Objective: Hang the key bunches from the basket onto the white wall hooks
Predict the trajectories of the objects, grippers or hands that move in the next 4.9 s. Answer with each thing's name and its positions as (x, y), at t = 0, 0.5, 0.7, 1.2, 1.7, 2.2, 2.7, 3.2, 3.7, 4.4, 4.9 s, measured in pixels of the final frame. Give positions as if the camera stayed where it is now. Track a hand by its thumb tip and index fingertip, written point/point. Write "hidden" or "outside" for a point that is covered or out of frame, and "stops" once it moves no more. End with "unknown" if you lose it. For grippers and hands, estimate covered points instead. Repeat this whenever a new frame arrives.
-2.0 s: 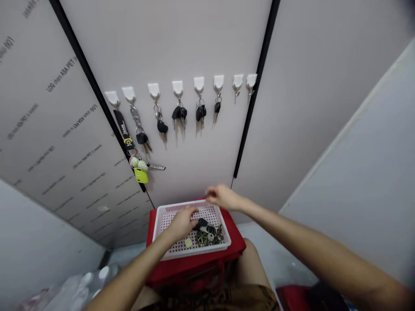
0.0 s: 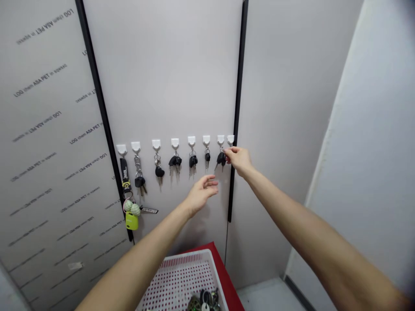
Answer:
black lanyard keychain with neon green fob: (129, 203) (129, 203) (129, 203) (129, 203) (129, 203) (129, 203) (129, 203) (129, 203) (129, 203) (124, 180) (107, 177)
black keys on silver clip: (139, 178) (139, 178) (139, 178) (139, 178) (139, 178) (139, 178) (139, 178) (139, 178) (139, 178) (128, 149) (113, 149)
key bunch with oval black head: (160, 170) (160, 170) (160, 170) (160, 170) (160, 170) (160, 170) (160, 170) (160, 170) (160, 170) (153, 150) (150, 183)
large bunch of brass and silver keys: (204, 302) (204, 302) (204, 302) (200, 305) (213, 242) (233, 166) (230, 166) stops
left hand: (217, 191)/(216, 178) (196, 242)/(198, 231) (190, 295)/(193, 278) (190, 308)/(196, 299) (211, 249)/(212, 231) (230, 195)/(229, 178) (199, 205)/(199, 193) (162, 179)/(139, 150) (137, 185)/(117, 163) (118, 144)/(116, 150) (105, 146)/(101, 151)
right hand: (223, 151)/(223, 154) (225, 172)/(222, 167) (206, 255)/(200, 250) (206, 284)/(201, 288) (215, 222)/(209, 220) (237, 147)/(233, 147) (237, 154)/(233, 153) (174, 175)/(190, 144) (154, 189)/(159, 165) (149, 149)/(147, 153) (147, 181)/(145, 185)

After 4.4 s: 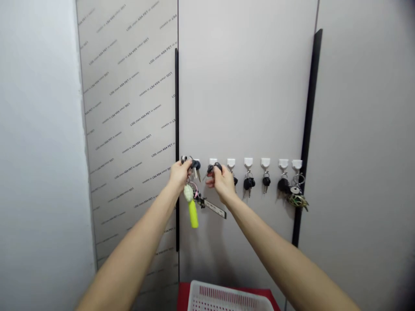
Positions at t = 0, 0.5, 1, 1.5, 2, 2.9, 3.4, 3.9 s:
black lanyard keychain with neon green fob: (190, 194) (177, 188) (180, 190) (183, 184) (186, 177) outside stops
black keys on silver clip: (196, 167) (184, 166) (188, 167) (187, 163) (186, 158) outside outside outside
key bunch with oval black head: (213, 169) (209, 200) (229, 245) (235, 257) (243, 266) hidden hidden hidden
wide bunch of black-headed keys: (235, 181) (235, 181) (235, 181) (235, 181) (235, 181) (235, 181) (235, 181) (238, 163)
compact bunch of black-headed keys: (249, 183) (249, 183) (249, 183) (249, 183) (249, 183) (249, 183) (254, 166) outside
left hand: (192, 162)/(190, 167) (181, 163)/(177, 166) (182, 164)/(181, 165) unknown
right hand: (214, 169)/(211, 172) (211, 199)/(209, 202) (230, 243)/(228, 248) (236, 254)/(235, 259) (243, 263)/(242, 269) (253, 202)/(254, 191) (253, 168)/(254, 160) (261, 280)/(249, 270)

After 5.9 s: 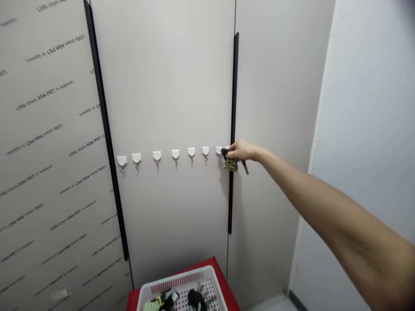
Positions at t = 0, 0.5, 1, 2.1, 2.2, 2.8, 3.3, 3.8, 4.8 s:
black lanyard keychain with neon green fob: (154, 303) (154, 303) (154, 303) (154, 303) (154, 303) outside outside (128, 255) (123, 224)
black-headed keys on ring: (225, 153) (221, 161) hidden hidden hidden hidden hidden hidden hidden
large bunch of brass and silver keys: (233, 163) (236, 173) outside outside stops
right hand: (228, 157)/(229, 159) (225, 166)/(223, 167) (196, 284)/(199, 287) (158, 271)/(167, 283) (159, 305)/(165, 309) outside/(164, 297) (164, 287)/(161, 288) (156, 210)/(159, 208) (117, 175)/(119, 179)

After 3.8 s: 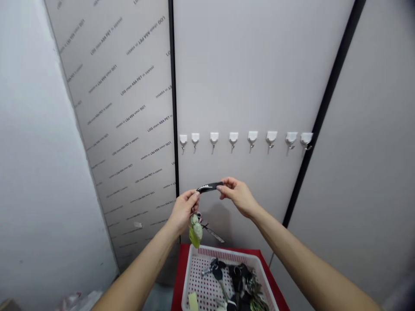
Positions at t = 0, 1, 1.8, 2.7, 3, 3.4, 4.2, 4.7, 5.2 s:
black lanyard keychain with neon green fob: (196, 216) (184, 192) stops
black keys on silver clip: (217, 270) (217, 270) (215, 267) (208, 224) (202, 194) (194, 164) (194, 168) stops
left hand: (200, 194)/(201, 197) (186, 167)/(186, 175) (208, 270)/(212, 261) (210, 224)/(209, 212) (205, 193)/(206, 189) (198, 163)/(199, 163) (221, 275)/(221, 257) outside/(224, 309) outside
right hand: (217, 187)/(219, 186) (182, 151)/(182, 154) (228, 273)/(222, 266) (209, 217)/(207, 220) (199, 175)/(198, 177) (193, 149)/(194, 144) (239, 276)/(235, 266) (237, 294)/(228, 272) (234, 279)/(233, 282)

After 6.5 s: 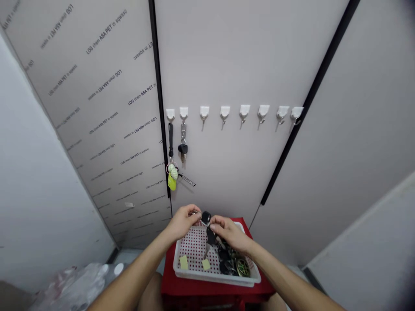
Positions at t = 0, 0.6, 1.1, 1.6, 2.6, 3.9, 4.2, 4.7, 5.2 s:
key bunch with oval black head: hidden hidden hidden hidden hidden (218, 232) (210, 215) (215, 194) (234, 136)
compact bunch of black-headed keys: (209, 226) (205, 236) (206, 230) (201, 221) (201, 129) (203, 134) stops
left hand: (202, 216)/(201, 217) (197, 215)/(199, 216) (203, 225)/(204, 225) (199, 213)/(200, 213) (196, 137)/(198, 131) (211, 227)/(210, 235) (201, 214)/(201, 220) (204, 199)/(205, 204) (223, 150)/(224, 155)
right hand: (210, 227)/(210, 229) (206, 226)/(206, 228) (207, 222)/(205, 222) (205, 217)/(204, 218) (207, 119)/(204, 122) (224, 241)/(217, 232) (221, 225)/(219, 227) (230, 184)/(231, 189) (243, 123)/(242, 127)

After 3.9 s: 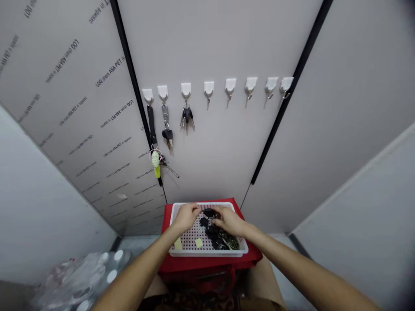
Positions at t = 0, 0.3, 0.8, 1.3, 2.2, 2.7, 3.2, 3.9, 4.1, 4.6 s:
key bunch with oval black head: (209, 213) (201, 198) (204, 178) (220, 116) (207, 119) stops
wide bunch of black-headed keys: hidden (212, 231) (212, 231) (212, 231) (212, 231) (211, 227) (203, 212) (207, 177) (222, 144) (233, 94)
left hand: (201, 210)/(201, 217) (190, 198)/(190, 204) (191, 184)/(193, 189) (207, 130)/(209, 137) (204, 188)/(205, 190) (207, 228)/(209, 226) (207, 206)/(208, 208) (211, 182)/(210, 177) (217, 150)/(216, 144) (226, 122)/(227, 110)
right hand: (214, 221)/(208, 214) (210, 207)/(209, 209) (216, 166)/(217, 171) (227, 98)/(226, 103) (213, 171)/(210, 173) (220, 229)/(216, 229) (207, 207)/(205, 210) (218, 179)/(217, 181) (225, 139)/(227, 143) (233, 89)/(233, 95)

